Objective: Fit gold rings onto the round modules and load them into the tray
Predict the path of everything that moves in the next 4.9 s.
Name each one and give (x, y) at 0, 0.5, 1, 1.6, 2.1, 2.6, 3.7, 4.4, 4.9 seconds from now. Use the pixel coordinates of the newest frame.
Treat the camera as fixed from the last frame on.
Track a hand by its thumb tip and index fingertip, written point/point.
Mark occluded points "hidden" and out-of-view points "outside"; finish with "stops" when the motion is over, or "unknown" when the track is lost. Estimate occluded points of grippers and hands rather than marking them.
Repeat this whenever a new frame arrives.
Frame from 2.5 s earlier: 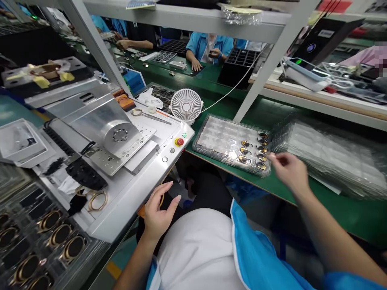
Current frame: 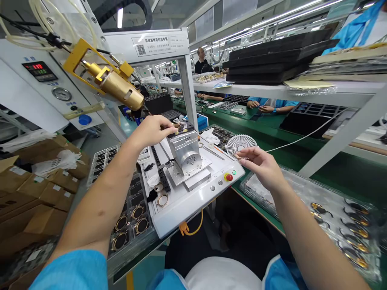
gold ring: (239, 155) (264, 180) (259, 184) (242, 184) (233, 184) (231, 220) hidden (217, 228) (204, 216)
gold ring: (177, 127) (184, 125) (185, 124) (187, 118) (187, 118) (187, 118) hidden hidden hidden
round black module: hidden hidden hidden hidden (369, 200) (369, 200) (358, 193) (219, 202) (211, 196)
left hand: (176, 129)/(174, 132) (180, 130)/(181, 130) (179, 127)/(178, 130) (187, 142)/(177, 125) unknown
right hand: (238, 159)/(240, 153) (263, 181)/(262, 176) (256, 187)/(256, 182) (231, 190)/(231, 167) (231, 191)/(232, 168) (227, 245)/(229, 207) (334, 180)/(339, 181) (220, 205)/(216, 198) (212, 183)/(215, 185)

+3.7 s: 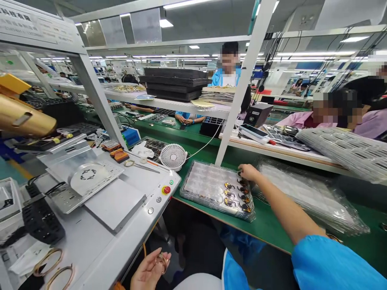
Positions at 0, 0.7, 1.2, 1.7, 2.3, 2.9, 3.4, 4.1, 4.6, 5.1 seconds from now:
gold ring: hidden (145, 275) (131, 265) (141, 274) (154, 276) (141, 265) (145, 265) (151, 263) (150, 263) (126, 262)
round black module: (240, 172) (149, 239) (139, 236) (136, 231) (146, 234) (148, 245) (145, 265) (151, 262) (150, 263) (126, 262)
right hand: (231, 167)/(233, 167) (160, 234)/(154, 228) (148, 210)/(152, 211) (143, 228)/(146, 222) (151, 237)/(154, 237) (152, 247)/(162, 244) (147, 271)/(160, 250) (148, 268)/(156, 250) (139, 273)/(158, 263) (139, 205)/(150, 205)

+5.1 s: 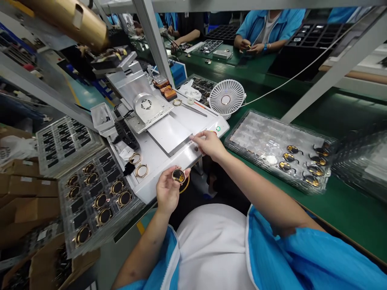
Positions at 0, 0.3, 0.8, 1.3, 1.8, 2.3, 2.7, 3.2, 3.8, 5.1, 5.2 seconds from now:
gold ring: (178, 176) (178, 178) (180, 176) (213, 176) outside outside stops
gold ring: hidden hidden (118, 64) (118, 64) (118, 64) (118, 64) (118, 64) (118, 64) (120, 61) (213, 144) (217, 147)
gold ring: hidden hidden hidden hidden hidden hidden (82, 183) (84, 184) (81, 166) (114, 53) (114, 53)
round black module: (178, 176) (178, 178) (180, 176) (213, 176) outside outside stops
left hand: (178, 184)/(174, 168) (189, 184)/(167, 161) (192, 181)/(173, 162) (208, 186)/(195, 166) unknown
right hand: (185, 139)/(195, 142) (184, 138)/(194, 141) (184, 177)/(192, 178) (213, 174)/(221, 174) (381, 228)/(375, 233) (252, 156)/(249, 157) (191, 190)/(196, 195) (205, 187)/(209, 192) (134, 71)/(125, 65) (214, 151)/(214, 132) (214, 152)/(213, 132)

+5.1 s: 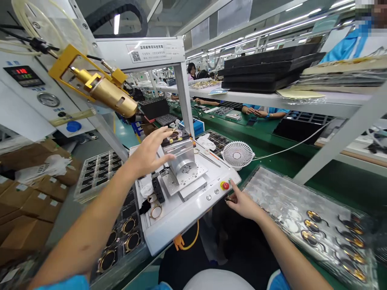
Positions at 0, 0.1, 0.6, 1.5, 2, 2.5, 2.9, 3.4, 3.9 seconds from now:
gold ring: (227, 194) (230, 198) (218, 227) (215, 237) (227, 244) (210, 244) (199, 243) (198, 243) (220, 252)
round black module: (313, 216) (313, 216) (313, 216) (320, 216) (245, 223) (220, 225) (205, 220) (202, 217) (210, 211)
left hand: (176, 160)/(175, 140) (176, 180)/(175, 157) (215, 232)/(213, 217) (217, 239)/(213, 226) (230, 257)/(228, 223) (206, 252)/(211, 218) (195, 249)/(203, 224) (194, 251)/(200, 219) (224, 265)/(217, 221)
right hand: (228, 201)/(228, 181) (227, 202)/(227, 181) (218, 244)/(216, 207) (310, 208)/(317, 215) (237, 220)/(232, 214) (217, 225)/(214, 226) (206, 224)/(207, 227) (204, 177)/(207, 177) (209, 218)/(207, 211)

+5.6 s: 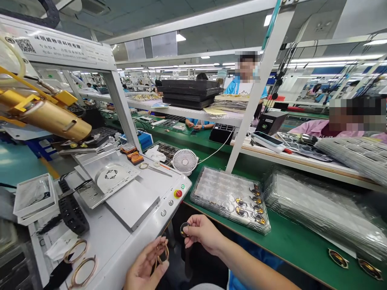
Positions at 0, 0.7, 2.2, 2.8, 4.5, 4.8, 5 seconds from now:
gold ring: (162, 254) (172, 259) (153, 253) (161, 249) hidden hidden hidden
round black module: (184, 230) (172, 259) (153, 253) (161, 249) hidden hidden hidden
left hand: (164, 258)/(160, 240) (172, 272)/(162, 245) (150, 261)/(148, 244) (163, 261)/(143, 239) outside outside outside
right hand: (182, 229)/(188, 227) (162, 260)/(176, 245) (152, 213)/(163, 212) (153, 234)/(166, 231) unknown

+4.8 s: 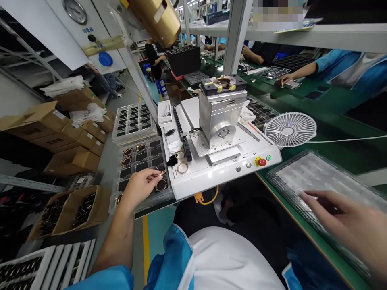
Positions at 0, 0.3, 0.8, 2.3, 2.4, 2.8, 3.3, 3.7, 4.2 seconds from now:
gold ring: (223, 81) (223, 81) (221, 63) (250, 197) (253, 197) (245, 195) (250, 202) (269, 218) (236, 197)
gold ring: (161, 173) (171, 160) (190, 87) (241, 52) (241, 52) hidden hidden hidden hidden
round black module: (360, 225) (360, 225) (360, 225) (360, 225) (360, 225) (360, 225) (363, 216) (285, 198) (245, 180)
left hand: (163, 177)/(162, 175) (169, 169)/(167, 171) (185, 106)/(186, 107) unknown
right hand: (294, 191)/(297, 192) (256, 123)/(256, 124) (222, 74)/(217, 64) (243, 213)/(248, 179) (242, 216)/(248, 185) (287, 200)/(289, 191) (369, 224)/(360, 219) (287, 195)/(278, 187) (249, 174)/(252, 177)

